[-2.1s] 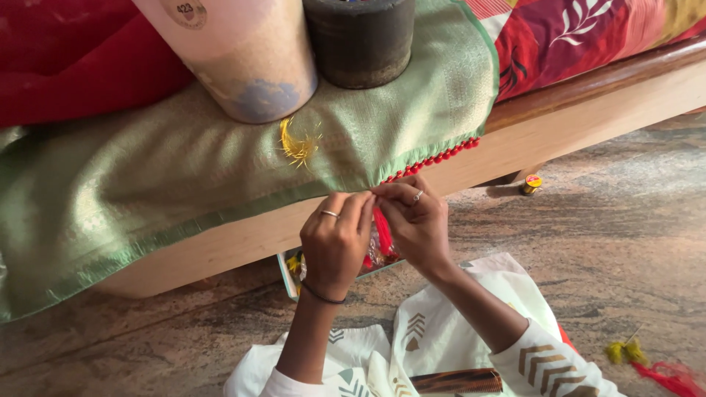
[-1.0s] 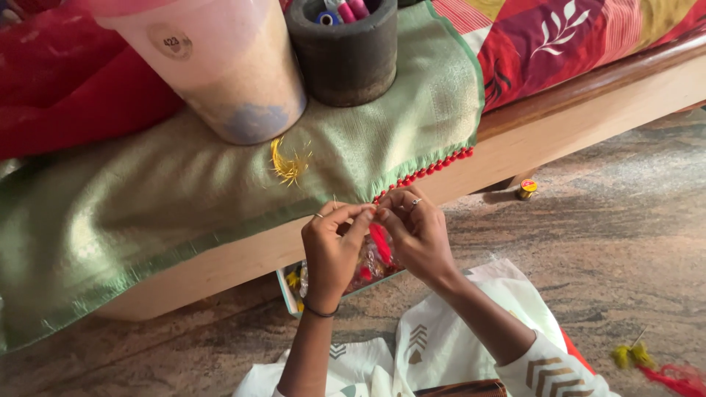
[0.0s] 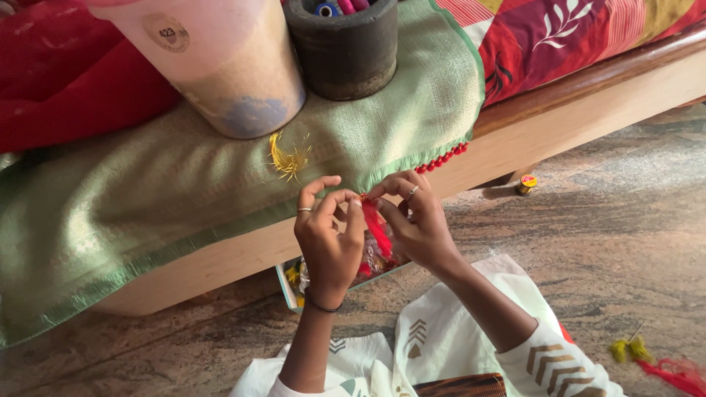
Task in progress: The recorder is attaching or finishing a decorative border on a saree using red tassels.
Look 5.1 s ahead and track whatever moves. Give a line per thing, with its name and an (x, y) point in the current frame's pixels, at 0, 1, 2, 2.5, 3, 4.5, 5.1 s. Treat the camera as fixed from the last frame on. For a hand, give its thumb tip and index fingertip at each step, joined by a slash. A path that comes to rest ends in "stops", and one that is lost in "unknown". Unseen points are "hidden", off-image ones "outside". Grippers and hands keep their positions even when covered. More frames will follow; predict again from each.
red tassel thread bundle with needle: (376, 229) (385, 231) (390, 215) (384, 225) (373, 214) stops
black-handled scissors: hidden hidden outside outside (512, 328) (460, 265) (460, 243)
left hand: (355, 202)/(355, 199) (355, 181)/(363, 206) (374, 197)/(360, 190) (359, 195)/(358, 199) (342, 194)/(345, 197) (328, 202)/(319, 196) (244, 235)/(204, 244)
right hand: (377, 204)/(374, 197) (384, 178)/(381, 177) (484, 389)/(484, 379) outside (517, 360)/(527, 353) (480, 289)/(488, 306) (478, 269)/(500, 286)

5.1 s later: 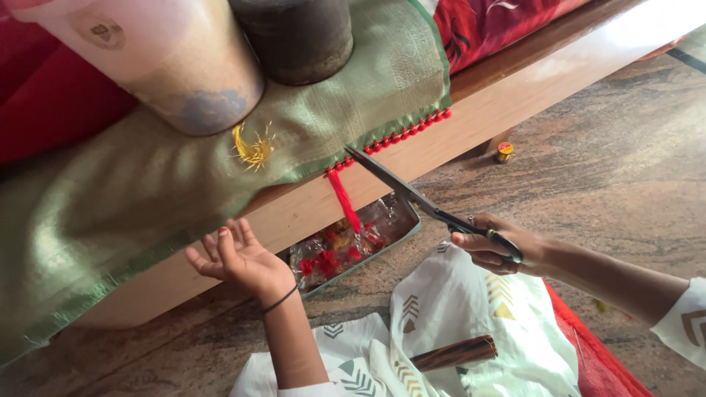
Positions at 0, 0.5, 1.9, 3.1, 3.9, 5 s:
red tassel thread bundle with needle: (344, 201) (344, 201) (356, 225) (358, 219) (357, 217) (444, 265)
black-handled scissors: (437, 213) (448, 215) (446, 172) (434, 166) (511, 262) (489, 385)
left hand: (225, 230)/(188, 244) (326, 182)/(327, 175) (339, 189)/(353, 186) (344, 189)/(356, 187) (344, 195)/(358, 192) (318, 220)/(326, 212)
right hand: (456, 236)/(480, 250) (462, 244)/(488, 249) (483, 212)/(473, 176) (472, 201)/(480, 170) (526, 290)/(509, 275) (478, 282)/(478, 288)

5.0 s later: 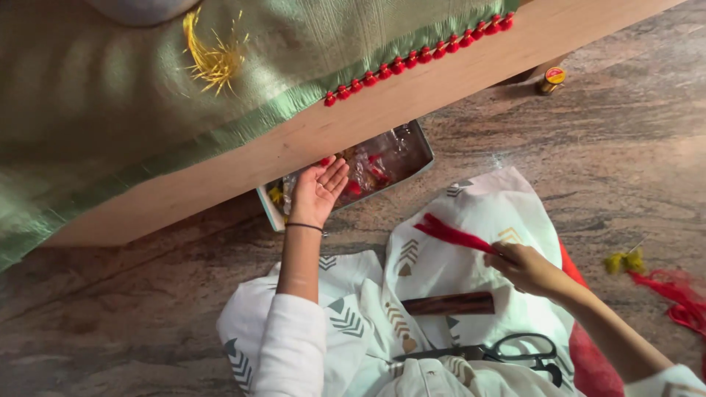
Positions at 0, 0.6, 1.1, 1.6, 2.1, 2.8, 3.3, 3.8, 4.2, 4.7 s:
red tassel thread bundle with needle: (455, 235) (466, 242) (436, 241) (401, 230) (382, 202) (410, 203) (378, 185) (400, 201) (386, 214) (360, 198)
left hand: (322, 167)/(332, 159) (330, 171)/(320, 178) (302, 123)/(296, 144) (335, 128)/(340, 126) (345, 136)/(348, 132) (356, 131)/(360, 125) (355, 132)/(354, 125) (326, 149)/(334, 126) (314, 142)/(320, 149) (310, 145)/(323, 140)
right hand: (488, 258)/(487, 264) (519, 266)/(519, 260) (466, 251)/(451, 246) (402, 217)/(394, 214) (377, 144)/(369, 136) (405, 156)/(395, 146) (377, 126)/(377, 121) (389, 174)/(386, 166) (362, 173)/(356, 169) (348, 158)/(344, 154)

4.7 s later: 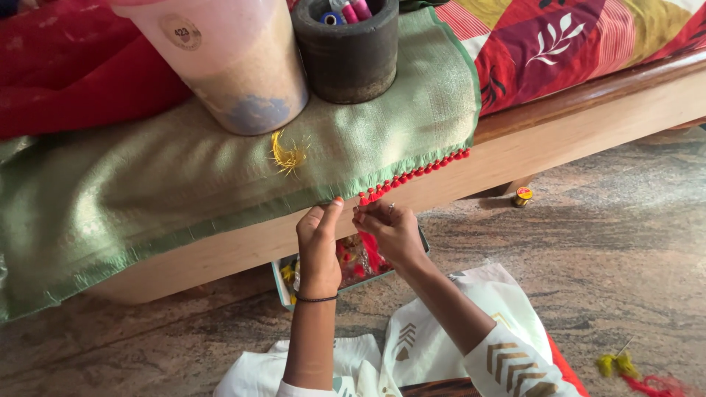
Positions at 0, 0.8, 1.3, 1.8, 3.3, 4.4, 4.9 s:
red tassel thread bundle with needle: (370, 249) (364, 248) (361, 251) (368, 241) (357, 232) (361, 228) (354, 221)
left hand: (336, 203)/(345, 200) (336, 202)/(346, 198) (339, 200)/(346, 196) (339, 201)/(348, 198) (344, 201)/(349, 199) (347, 199)/(360, 191) (343, 200)/(357, 190)
right hand: (361, 216)/(357, 213) (355, 217)/(352, 213) (355, 216)/(350, 215) (360, 217)/(358, 213) (357, 194)/(356, 186) (349, 162)/(348, 162) (354, 154)/(353, 152)

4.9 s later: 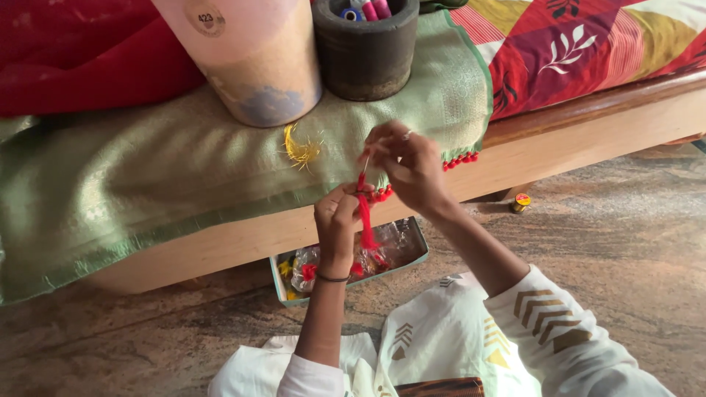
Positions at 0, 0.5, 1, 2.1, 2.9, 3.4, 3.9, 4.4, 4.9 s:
red tassel thread bundle with needle: (365, 217) (379, 131) (384, 114) (386, 109) (408, 238) (360, 248) (362, 228) (368, 215) (375, 228)
brown striped comb: (440, 389) (440, 389) (440, 389) (440, 389) (440, 389) (440, 389) (440, 389) (440, 389) (430, 369)
left hand: (354, 196)/(369, 186) (350, 196)/(369, 192) (369, 200)/(370, 186) (368, 196)/(373, 190) (362, 204)/(345, 204) (356, 207)/(338, 209) (355, 217)/(343, 198) (359, 198)/(367, 206) (361, 192)/(371, 197)
right hand: (370, 150)/(369, 147) (421, 22)/(426, 22) outside/(428, 5) outside/(433, 2) (485, 247)/(468, 259) (370, 263)/(368, 272) (357, 205)/(352, 212) (369, 215)/(364, 212) (444, 364)/(415, 359)

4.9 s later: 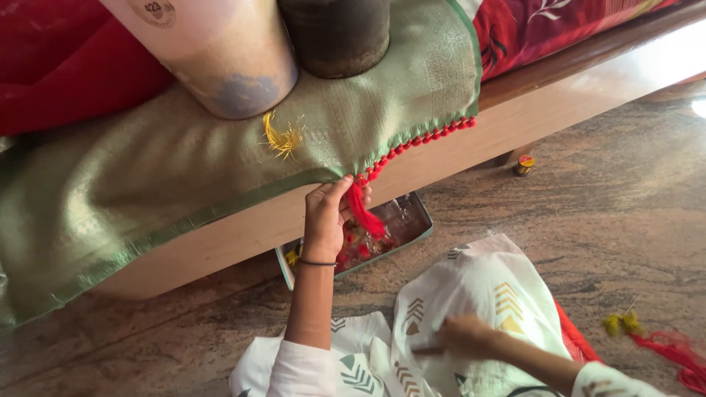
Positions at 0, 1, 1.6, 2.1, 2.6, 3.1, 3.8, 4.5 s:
red tassel thread bundle with needle: (364, 214) (371, 217) (376, 212) (370, 227) (367, 219) (370, 219) (367, 230) hidden
brown striped comb: (436, 348) (424, 166) (430, 202) (422, 220) (460, 376) hidden hidden hidden
left hand: (346, 179)/(356, 183) (345, 179)/(353, 181) (360, 181)/(362, 185) (357, 182)/(367, 196) (357, 198)/(364, 193) (359, 206)/(357, 193) (357, 195)/(363, 196) (352, 198)/(353, 196)
right hand: (452, 340)/(423, 339) (399, 197)/(376, 180) (398, 183)/(392, 185) (400, 211)/(394, 213) (404, 241)/(396, 235) (357, 194)/(351, 199) (365, 208)/(356, 204) (228, 166)/(260, 174)

